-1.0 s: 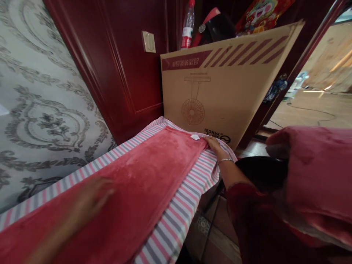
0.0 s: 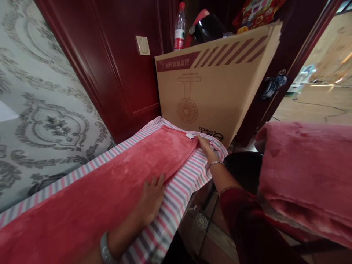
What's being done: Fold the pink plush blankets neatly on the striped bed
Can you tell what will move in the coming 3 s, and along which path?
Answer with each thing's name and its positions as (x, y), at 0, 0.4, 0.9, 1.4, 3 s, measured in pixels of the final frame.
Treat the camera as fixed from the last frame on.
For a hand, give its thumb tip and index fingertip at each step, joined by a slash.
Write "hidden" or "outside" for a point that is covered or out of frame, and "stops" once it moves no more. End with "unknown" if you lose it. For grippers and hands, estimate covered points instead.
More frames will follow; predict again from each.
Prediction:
pink plush blanket: (102, 198) (102, 199) (101, 198) (96, 201) (94, 221)
left hand: (159, 195)/(164, 190) (157, 205)/(165, 195) (154, 206)/(162, 194) (147, 194)/(153, 184) (51, 217)/(55, 206)

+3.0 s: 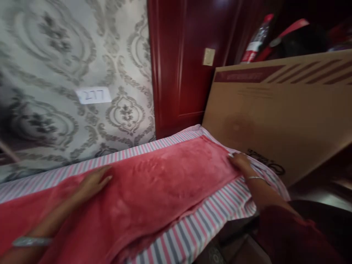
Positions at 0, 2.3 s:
left hand: (110, 177)/(112, 169) (187, 219)/(190, 211)
right hand: (228, 156)/(231, 156) (240, 151)/(246, 152)

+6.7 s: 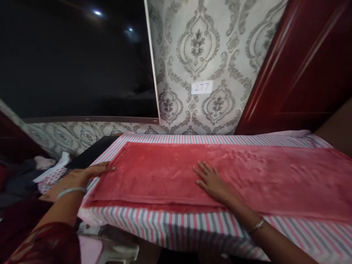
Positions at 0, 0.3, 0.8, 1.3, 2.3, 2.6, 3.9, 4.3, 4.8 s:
pink plush blanket: (225, 176) (238, 177) (267, 180) (258, 181) (255, 176) (255, 178) (268, 181) (249, 179) (247, 178)
left hand: (121, 169)/(116, 166) (133, 150)/(135, 147) (213, 168)/(214, 161) (165, 162)/(163, 157) (167, 165)/(163, 155) (169, 165)/(164, 156) (167, 174)/(159, 160) (196, 164)/(191, 153) (190, 165)/(182, 154)
right hand: (197, 178)/(193, 167) (197, 172)/(194, 163) (213, 162)/(203, 164) (211, 163)/(209, 157) (208, 148)/(207, 140) (209, 149)/(208, 141) (226, 174)/(223, 160) (200, 160)/(199, 151) (200, 161)/(199, 153)

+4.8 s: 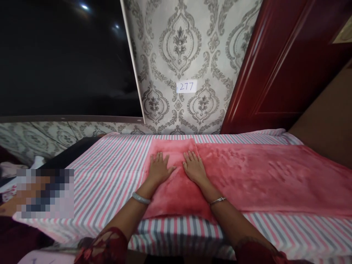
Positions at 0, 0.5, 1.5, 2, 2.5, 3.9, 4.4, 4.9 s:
pink plush blanket: (228, 177) (233, 178) (223, 177) (230, 177) (239, 181) (200, 178) (185, 167) (173, 184)
left hand: (174, 166)/(167, 155) (176, 146)/(175, 139) (174, 156)/(172, 145) (179, 173)/(177, 159) (175, 189)/(175, 173) (150, 189)/(153, 177) (124, 177)/(132, 160) (88, 182)/(85, 171)
right hand: (184, 162)/(184, 154) (186, 144)/(184, 136) (185, 152)/(185, 146) (187, 152)/(187, 146) (186, 176)/(187, 164) (179, 154)/(179, 151) (178, 127)/(178, 124) (148, 150)/(149, 141)

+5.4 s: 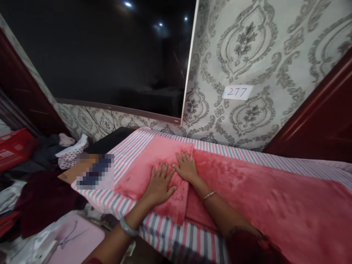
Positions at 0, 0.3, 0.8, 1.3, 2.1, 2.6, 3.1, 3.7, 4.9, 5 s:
pink plush blanket: (225, 192) (235, 194) (232, 196) (209, 191) (214, 187) (211, 185) (196, 177) (189, 173) (192, 178) (195, 179)
left hand: (174, 187)/(174, 170) (173, 184)/(173, 168) (190, 156)/(188, 152) (195, 150)/(192, 145) (196, 148)/(192, 141) (229, 151)/(229, 152) (244, 157)/(247, 162) (230, 153)/(218, 143) (232, 183)/(217, 164) (232, 192)/(222, 171)
right hand: (173, 164)/(177, 154) (192, 170)/(192, 160) (284, 191)/(282, 183) (277, 192)/(276, 182) outside outside (274, 232)/(261, 201) (247, 221)/(233, 198) (241, 215)/(231, 205) (243, 219)/(236, 203)

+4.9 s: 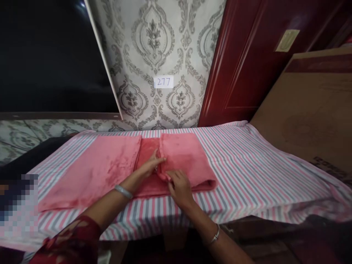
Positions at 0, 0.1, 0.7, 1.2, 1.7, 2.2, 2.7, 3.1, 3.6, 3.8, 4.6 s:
pink plush blanket: (132, 167) (133, 168) (131, 172) (132, 168) (133, 170) (131, 170) (125, 160) (132, 158) (132, 158) (133, 159) (130, 167)
left hand: (166, 159)/(159, 149) (166, 166)/(162, 153) (164, 168)/(161, 152) (166, 177)/(159, 156) (164, 171)/(159, 165) (163, 171)/(158, 171) (166, 137)/(160, 132) (161, 138)/(158, 133) (170, 137)/(167, 130) (171, 144)/(166, 138) (162, 147)/(162, 143)
right hand: (170, 179)/(163, 175) (169, 181)/(163, 172) (200, 187)/(198, 180) (199, 194)/(196, 189) (212, 183)/(205, 177) (176, 167)/(175, 156) (175, 169)/(173, 157) (175, 169)/(173, 156) (182, 141)/(183, 135) (175, 148)/(178, 141) (164, 154)/(166, 147)

